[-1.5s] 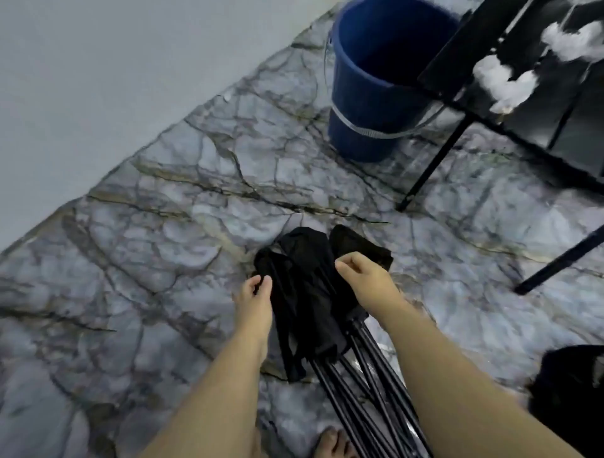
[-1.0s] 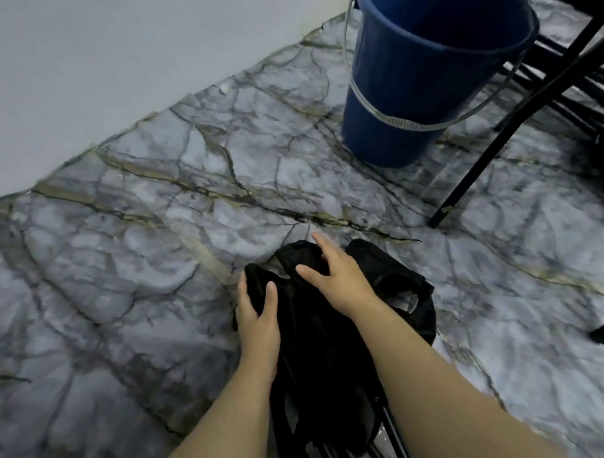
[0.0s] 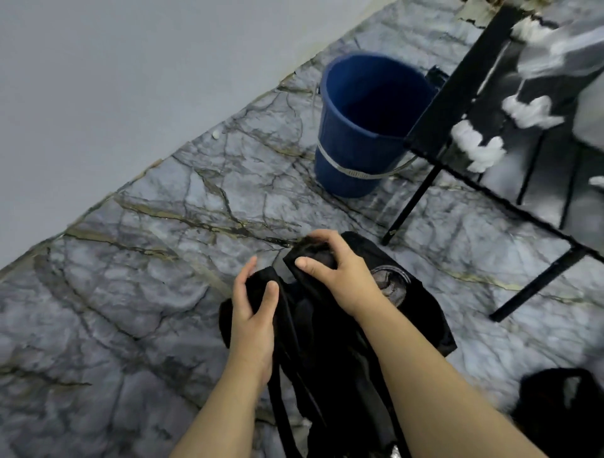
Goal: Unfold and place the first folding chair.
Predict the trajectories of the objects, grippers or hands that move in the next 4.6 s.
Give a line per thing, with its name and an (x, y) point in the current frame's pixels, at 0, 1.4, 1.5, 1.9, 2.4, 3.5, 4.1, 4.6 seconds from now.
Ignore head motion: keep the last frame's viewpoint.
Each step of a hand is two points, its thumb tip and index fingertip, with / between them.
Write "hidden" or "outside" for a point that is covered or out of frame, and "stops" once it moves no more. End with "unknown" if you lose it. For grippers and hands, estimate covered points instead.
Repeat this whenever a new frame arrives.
black folding camping chair: (335, 354) outside outside outside outside outside (385, 423) (385, 423)

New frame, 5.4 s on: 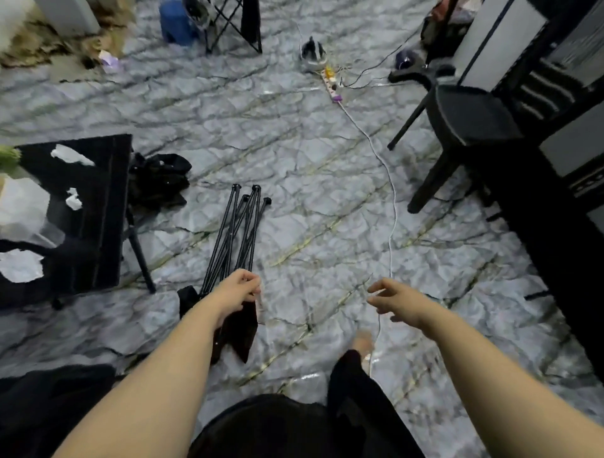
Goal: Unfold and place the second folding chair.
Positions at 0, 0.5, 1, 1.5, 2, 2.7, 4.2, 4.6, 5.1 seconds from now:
black folding camping chair: (231, 269) (231, 269) (231, 269) (231, 269) (224, 314) (226, 318) (232, 230) (223, 208) (240, 218)
left hand: (260, 276)/(261, 282) (257, 227)/(258, 233) (227, 294)/(228, 293) (228, 331)/(229, 328) (206, 352)/(210, 352) (216, 359)/(218, 365) (239, 203)/(229, 186) (226, 164)/(219, 157) (310, 177)/(304, 184)
right hand: (367, 298)/(368, 296) (302, 168)/(300, 169) (220, 211)/(217, 213) (199, 303)/(199, 306) (185, 349)/(180, 353) (184, 354)/(190, 357) (196, 142)/(184, 135) (199, 36)/(193, 27) (293, 76)/(296, 62)

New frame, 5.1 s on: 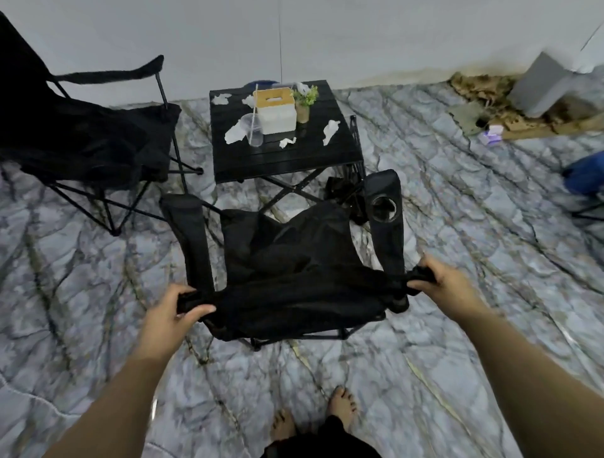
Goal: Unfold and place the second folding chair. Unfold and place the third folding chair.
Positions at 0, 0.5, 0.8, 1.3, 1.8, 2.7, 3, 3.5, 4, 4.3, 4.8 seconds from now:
black folding camping chair: (294, 269) (289, 283) (296, 286) (237, 373) stops
black folding camping chair: (349, 181) (349, 181) (349, 181) (349, 181) (349, 181) (349, 181) (349, 181) (349, 181) (349, 181) (352, 203) (355, 202)
left hand: (213, 306)/(197, 296) (204, 319)/(184, 315) (226, 319)/(214, 312) (468, 221)/(461, 227) (534, 182)/(530, 190) (451, 72)/(452, 76) (438, 98)/(439, 96) (433, 131)/(430, 131) (387, 184)/(386, 193) (369, 205)/(371, 215) (373, 208)/(376, 213)
right hand: (410, 282)/(420, 279) (416, 294)/(430, 292) (415, 290)/(420, 279) (545, 261)/(542, 263) outside (493, 45)/(485, 50) (453, 49)/(443, 55) (405, 101)/(399, 105) (369, 178)/(364, 185) (361, 208)/(354, 216) (367, 213)/(362, 221)

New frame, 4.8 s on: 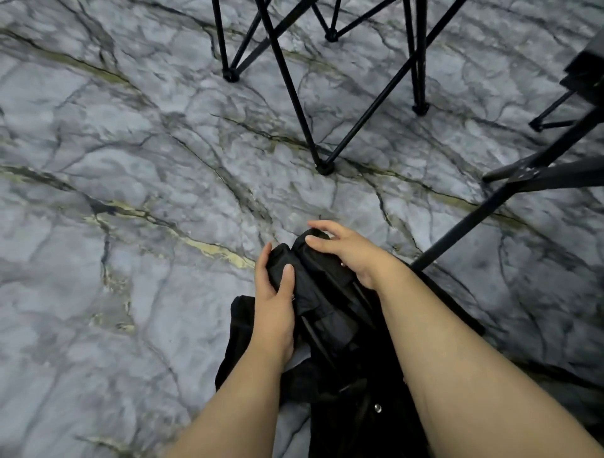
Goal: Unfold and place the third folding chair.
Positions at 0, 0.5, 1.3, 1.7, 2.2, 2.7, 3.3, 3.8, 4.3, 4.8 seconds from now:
black folding camping chair: (344, 364) outside hidden hidden hidden hidden hidden hidden hidden hidden

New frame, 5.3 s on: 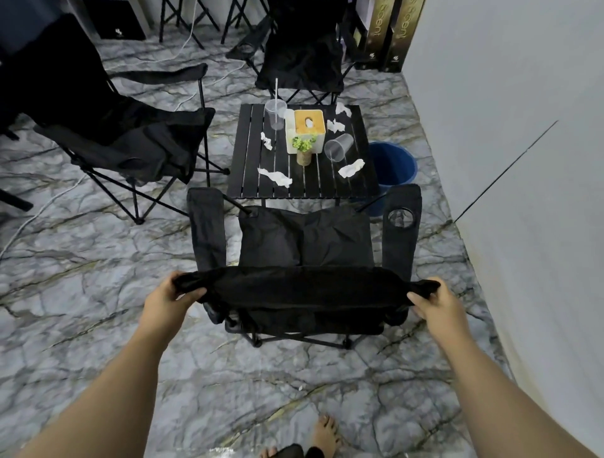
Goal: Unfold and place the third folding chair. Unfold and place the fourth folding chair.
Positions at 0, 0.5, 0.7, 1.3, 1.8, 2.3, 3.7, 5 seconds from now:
black folding camping chair: (123, 123) (123, 123) (123, 123) (123, 123) (123, 123) (123, 123) (115, 107) (150, 120)
black folding camping chair: (304, 269) (306, 271) (302, 224) stops
left hand: (204, 289)/(197, 285) (197, 288)/(194, 279) (155, 279)/(154, 272) outside outside outside (69, 28)/(71, 26) (94, 33)/(97, 33)
right hand: (408, 295)/(414, 290) (393, 282)/(399, 275) (296, 262)/(295, 256) outside outside outside (6, 81)/(17, 73) (40, 90)/(48, 87)

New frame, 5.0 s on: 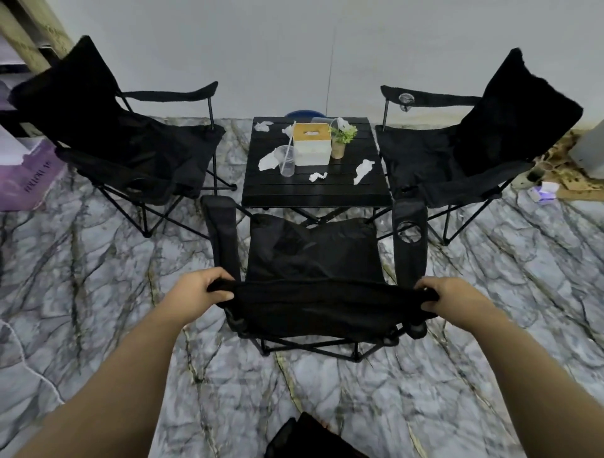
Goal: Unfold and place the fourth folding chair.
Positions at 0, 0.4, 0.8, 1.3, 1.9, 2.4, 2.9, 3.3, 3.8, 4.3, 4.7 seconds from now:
black folding camping chair: (132, 146) (132, 146) (132, 146) (132, 146) (132, 146) (132, 146) (132, 146) (139, 137) (147, 139) (163, 139) (163, 139)
black folding camping chair: (316, 274) (143, 143) stops
left hand: (231, 294)/(235, 287) (133, 298)/(132, 284) outside outside outside outside (41, 36)/(36, 21) (84, 50)/(90, 49) (91, 54)/(88, 52) (114, 54)/(107, 49) (113, 54)/(108, 51)
right hand: (426, 307)/(416, 298) (256, 277)/(252, 262) (41, 261)/(47, 251) outside outside (1, 75)/(26, 66) (24, 81)/(48, 83) (23, 106)/(24, 96) (30, 114)/(33, 113) (52, 110)/(53, 106) (52, 110)/(54, 107)

